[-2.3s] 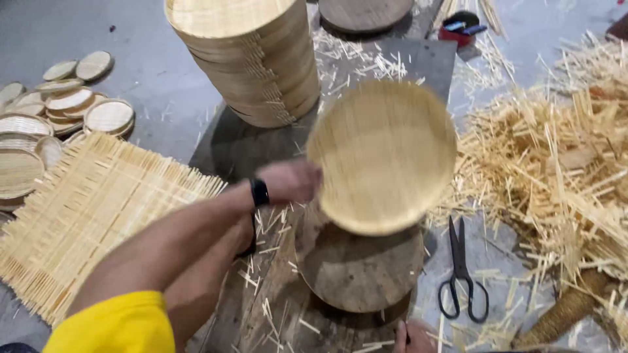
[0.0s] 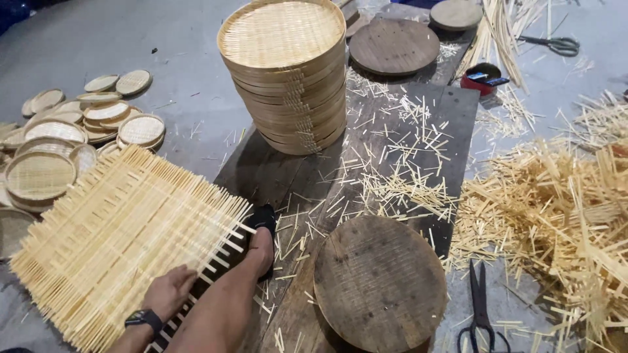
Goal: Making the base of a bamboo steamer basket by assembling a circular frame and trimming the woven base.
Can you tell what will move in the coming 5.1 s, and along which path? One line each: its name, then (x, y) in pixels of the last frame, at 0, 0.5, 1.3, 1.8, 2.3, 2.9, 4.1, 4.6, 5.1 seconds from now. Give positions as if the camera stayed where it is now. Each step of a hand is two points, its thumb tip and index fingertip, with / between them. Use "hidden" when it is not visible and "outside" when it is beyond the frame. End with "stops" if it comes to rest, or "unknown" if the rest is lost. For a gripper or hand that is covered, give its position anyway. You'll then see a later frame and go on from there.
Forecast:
square woven bamboo mat: (128, 240) (167, 171) (400, 306) (400, 302) (401, 289) (390, 282) (388, 282) (418, 301) (418, 301)
left hand: (195, 279)/(191, 268) (142, 260)/(146, 250) (364, 307)/(351, 292) (362, 302)/(342, 264) (370, 335)/(402, 320) (363, 333)/(400, 317) outside/(394, 317) outside (574, 352)/(579, 316)

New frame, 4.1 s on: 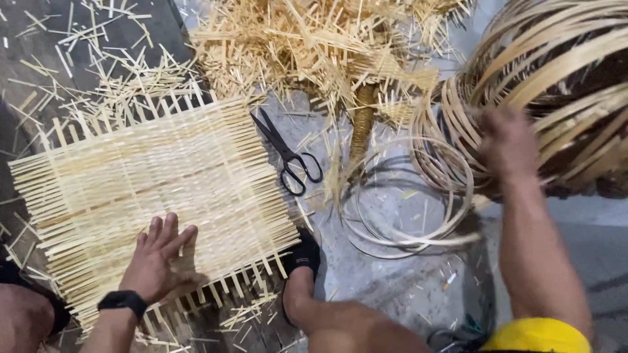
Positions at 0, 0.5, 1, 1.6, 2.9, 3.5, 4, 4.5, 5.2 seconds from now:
square woven bamboo mat: (157, 206) (180, 203) stops
thin bamboo hoop: hidden (541, 73) outside (278, 282) (206, 169) (202, 199) (190, 185) (201, 189) (205, 192)
thin bamboo hoop: hidden hidden (500, 64) (380, 39) stops
left hand: (200, 281)/(195, 224) (295, 162)/(275, 66) (192, 182)/(187, 131) (144, 187)/(164, 244) (61, 204)/(83, 215) (38, 201)/(69, 225) (36, 208)/(70, 222) (119, 226)/(111, 225) (137, 230)/(126, 229)
right hand: (486, 126)/(480, 121) outside outside (160, 275)/(180, 240) (328, 118)/(305, 134) (315, 129)/(306, 155) (310, 126)/(282, 151) (271, 163)/(271, 145) (272, 167)/(277, 160)

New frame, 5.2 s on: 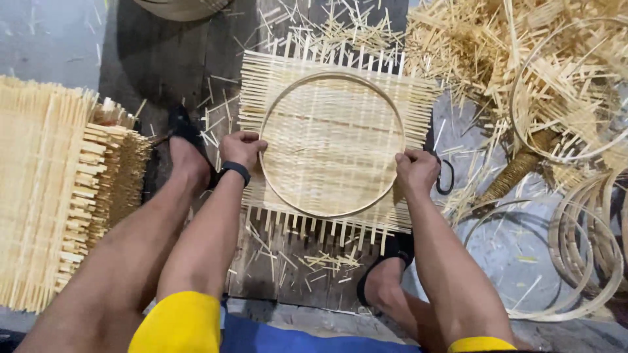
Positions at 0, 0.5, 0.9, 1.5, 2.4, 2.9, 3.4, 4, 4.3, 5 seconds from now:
square woven bamboo mat: (334, 145) (334, 145) (334, 145) (327, 124) (313, 107) (320, 129) (320, 123) (329, 120) (329, 120) (336, 117)
thin bamboo hoop: (332, 144) (333, 143) (334, 144) (327, 132) (310, 105) (321, 129) (321, 122) (329, 121) (329, 121) (336, 119)
left hand: (264, 144)/(256, 138) (266, 141)/(261, 137) (270, 144)/(264, 138) (282, 103)/(271, 82) (326, 61)/(319, 73) (328, 70)/(314, 80) (299, 68)/(288, 81) (232, 86)/(232, 97) (218, 93)/(212, 101) (234, 91)/(245, 92)
right hand: (400, 155)/(407, 152) (403, 155)/(409, 151) (406, 154)/(412, 152) (324, 184)/(348, 142) (342, 67)/(343, 69) (375, 84)/(379, 109) (382, 86)/(382, 109) (436, 123)/(448, 133) (517, 161)/(527, 163) (419, 141)/(414, 147)

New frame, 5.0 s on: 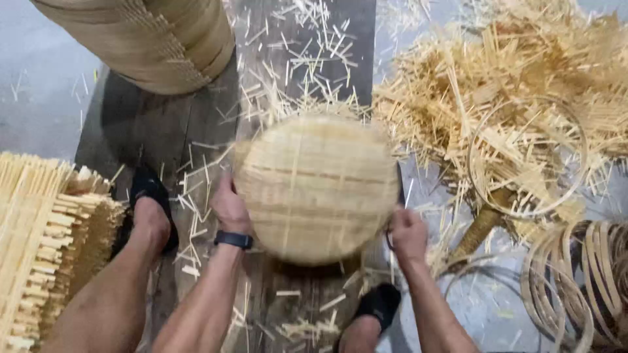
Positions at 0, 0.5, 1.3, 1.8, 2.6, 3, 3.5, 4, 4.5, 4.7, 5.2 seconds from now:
square woven bamboo mat: (316, 188) (319, 231) (317, 239) (310, 230) (306, 231) (300, 222) (300, 221) (306, 217) (308, 223) (307, 226) (299, 225)
round wooden mold with two cleats: hidden (318, 232) (316, 240) (307, 230) (304, 232) (297, 222) (298, 220) (303, 215) (306, 219) (305, 223) (297, 223)
thin bamboo hoop: (316, 190) (318, 233) (317, 239) (309, 230) (306, 233) (298, 222) (300, 219) (306, 214) (309, 218) (307, 222) (300, 222)
large black scissors: (404, 208) (404, 208) (404, 208) (402, 214) (384, 242) (388, 248) (375, 218) (373, 203) (383, 222) (376, 217) (360, 200)
left hand: (224, 167)/(235, 166) (234, 198)/(243, 203) (300, 241)/(275, 207) (343, 237)/(325, 200) (338, 247)/(330, 207) (325, 249)/(330, 207) (316, 258)/(333, 216) (313, 255)/(333, 223) (307, 256)/(333, 238) (299, 256)/(325, 245) (293, 255)/(318, 250)
right hand: (397, 207)/(395, 211) (399, 235)/(385, 240) (339, 231)/(345, 196) (403, 247)/(418, 236) (374, 261)/(380, 276) (390, 270)/(406, 262) (385, 233)/(397, 234) (378, 227)/(394, 216) (382, 234)/(385, 222) (375, 224)/(384, 222) (372, 224)/(397, 218)

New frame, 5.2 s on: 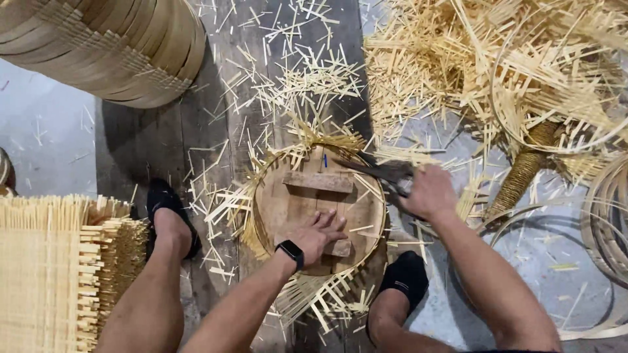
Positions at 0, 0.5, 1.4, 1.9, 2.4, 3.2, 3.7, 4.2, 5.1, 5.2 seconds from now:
square woven bamboo mat: (318, 214) (316, 218) (309, 217) (308, 223) (308, 221) (311, 218) (314, 220) (309, 220) hidden hidden
round wooden mold with two cleats: (318, 211) (319, 218) (314, 216) (311, 225) (310, 225) (312, 222) (314, 225) (307, 221) (311, 224) (310, 228)
thin bamboo hoop: (318, 211) (319, 218) (314, 216) (311, 225) (310, 225) (312, 222) (314, 224) (307, 221) (311, 224) (310, 228)
large black scissors: (383, 173) (384, 180) (405, 171) (388, 184) (394, 187) (382, 179) (393, 190) (403, 191) (406, 181) (411, 183)
left hand: (320, 245)/(345, 235) (359, 196)/(303, 191) (363, 234)/(316, 188) (341, 262)/(330, 203) (324, 254)/(336, 218) (315, 252)/(341, 232) (333, 198)/(283, 193) (353, 204)/(296, 185) (356, 249)/(321, 192) (356, 249)/(321, 192)
right hand: (399, 197)/(426, 184) (395, 198)/(415, 185) (425, 195)/(435, 186) (410, 197)/(418, 186) (413, 201)/(424, 192) (416, 194)/(427, 187) (403, 206)/(420, 191) (409, 206)/(426, 192) (424, 198)/(432, 198) (423, 195)/(433, 190)

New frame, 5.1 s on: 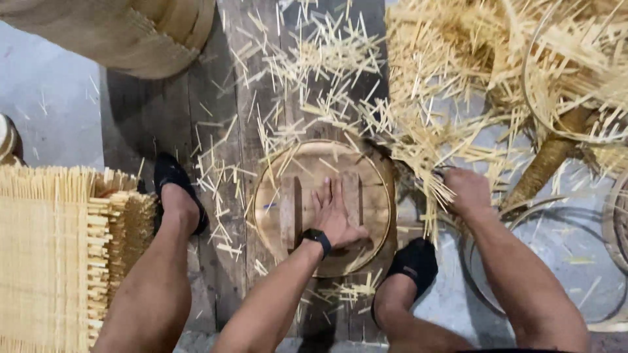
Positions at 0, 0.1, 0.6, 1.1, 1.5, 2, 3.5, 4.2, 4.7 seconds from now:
round wooden mold with two cleats: (322, 208) (321, 212) (321, 214) (320, 219) (320, 223) (318, 228) (320, 227) (324, 239) (328, 236)
thin bamboo hoop: (322, 208) (321, 212) (321, 214) (320, 220) (320, 223) (318, 228) (319, 228) (325, 239) (330, 235)
large black scissors: (422, 169) (427, 172) (421, 177) (385, 173) (383, 172) (372, 176) (439, 181) stops
left hand: (366, 236)/(334, 176) (367, 236)/(334, 176) (356, 255)/(345, 191) (339, 266)/(353, 210) (335, 263)/(358, 219) (317, 268)/(349, 257) (347, 163)/(337, 160) (281, 186)/(276, 187) (263, 225)/(262, 228)
right hand: (440, 188)/(448, 189) (439, 184)/(450, 179) (432, 191)/(443, 190) (413, 189)/(428, 190) (422, 190)/(428, 178) (410, 191)/(416, 184) (383, 212)/(388, 216) (388, 239)/(392, 236) (393, 237)/(400, 238)

